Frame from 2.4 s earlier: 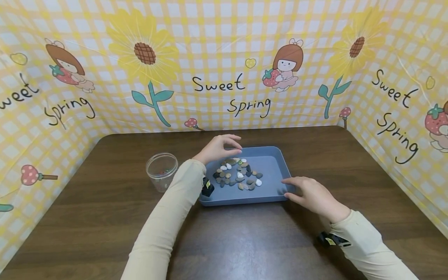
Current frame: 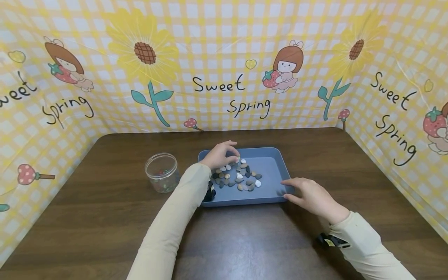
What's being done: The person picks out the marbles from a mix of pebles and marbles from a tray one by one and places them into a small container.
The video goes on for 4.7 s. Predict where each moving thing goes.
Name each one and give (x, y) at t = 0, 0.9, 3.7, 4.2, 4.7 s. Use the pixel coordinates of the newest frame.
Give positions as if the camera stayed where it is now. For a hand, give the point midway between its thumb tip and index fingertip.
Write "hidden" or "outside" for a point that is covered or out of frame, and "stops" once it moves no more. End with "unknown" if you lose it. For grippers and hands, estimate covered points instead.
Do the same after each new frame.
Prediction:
yellow-green glass marble: (239, 160) (238, 156) hidden (210, 152) (196, 150)

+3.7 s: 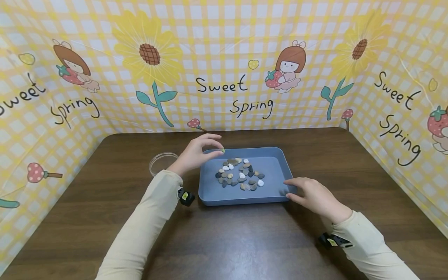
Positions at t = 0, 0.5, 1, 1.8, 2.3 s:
yellow-green glass marble: hidden (213, 151) (199, 149) (174, 153) (170, 160)

